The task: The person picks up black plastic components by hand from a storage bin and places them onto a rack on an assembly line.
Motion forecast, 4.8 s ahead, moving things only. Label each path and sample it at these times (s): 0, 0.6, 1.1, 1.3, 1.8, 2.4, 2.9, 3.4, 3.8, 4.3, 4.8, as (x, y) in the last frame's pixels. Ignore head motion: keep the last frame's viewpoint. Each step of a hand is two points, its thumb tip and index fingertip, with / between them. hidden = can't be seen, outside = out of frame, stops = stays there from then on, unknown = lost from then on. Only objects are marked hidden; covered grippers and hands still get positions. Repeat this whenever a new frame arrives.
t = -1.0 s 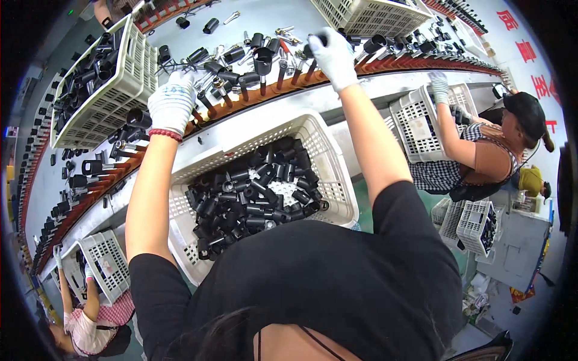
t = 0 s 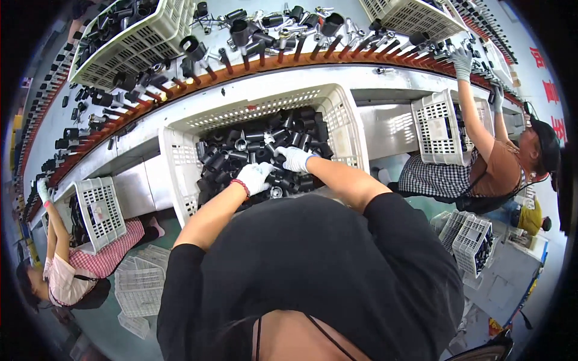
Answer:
black plastic cup-shaped component: hidden (302, 108) (252, 35) (225, 43) (179, 53) (179, 53) (179, 53) hidden hidden hidden hidden
black plastic cup-shaped component: (279, 158) (343, 137) (384, 54) (355, 34) (299, 21) (330, 22) stops
black plastic cup-shaped component: hidden hidden hidden hidden hidden hidden (299, 109) (262, 36) (233, 38) stops
black plastic cup-shaped component: hidden hidden hidden hidden hidden hidden (339, 141) (398, 54) (362, 27) (378, 31) (378, 31)
left hand: (267, 185)/(270, 170) (309, 125)/(303, 110) (268, 39)/(259, 32) (241, 44)/(229, 38) (270, 148)/(275, 134) (266, 161)/(266, 161) (312, 119)/(303, 101) (278, 38)/(269, 31) (261, 60)/(229, 45) (273, 172)/(280, 164) (266, 138)/(268, 119)
right hand: (280, 166)/(276, 156) (345, 133)/(346, 124) (390, 44)/(392, 42) (351, 21)/(358, 23) (300, 22)/(308, 13) (308, 189)/(306, 179) (333, 144)/(336, 133) (399, 42)/(404, 44) (354, 21)/(363, 19) (295, 171)/(292, 164) (283, 154)/(281, 137)

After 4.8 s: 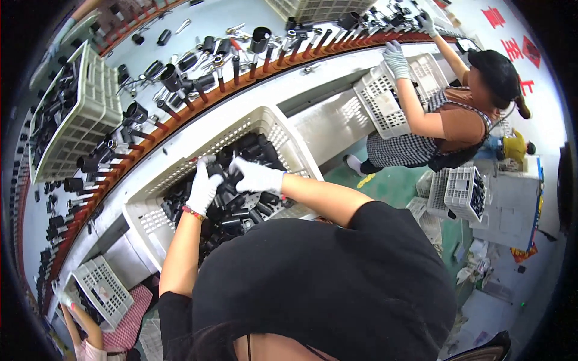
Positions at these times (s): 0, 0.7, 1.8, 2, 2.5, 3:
black plastic cup-shaped component: (214, 170) (236, 36) (119, 123) (119, 123) (119, 123) hidden
black plastic cup-shaped component: (235, 176) (303, 108) (229, 56) stops
black plastic cup-shaped component: hidden hidden hidden hidden (214, 176) (240, 48)
left hand: (218, 179)/(215, 160) (243, 72)/(240, 47) (173, 110)/(173, 99) (211, 206)/(204, 200) (227, 182)/(220, 170) (260, 50)/(251, 42)
right hand: (239, 188)/(232, 172) (291, 110)/(295, 103) (236, 74)/(241, 64) (244, 182)/(244, 176) (251, 192)/(249, 189) (249, 200)/(235, 193)

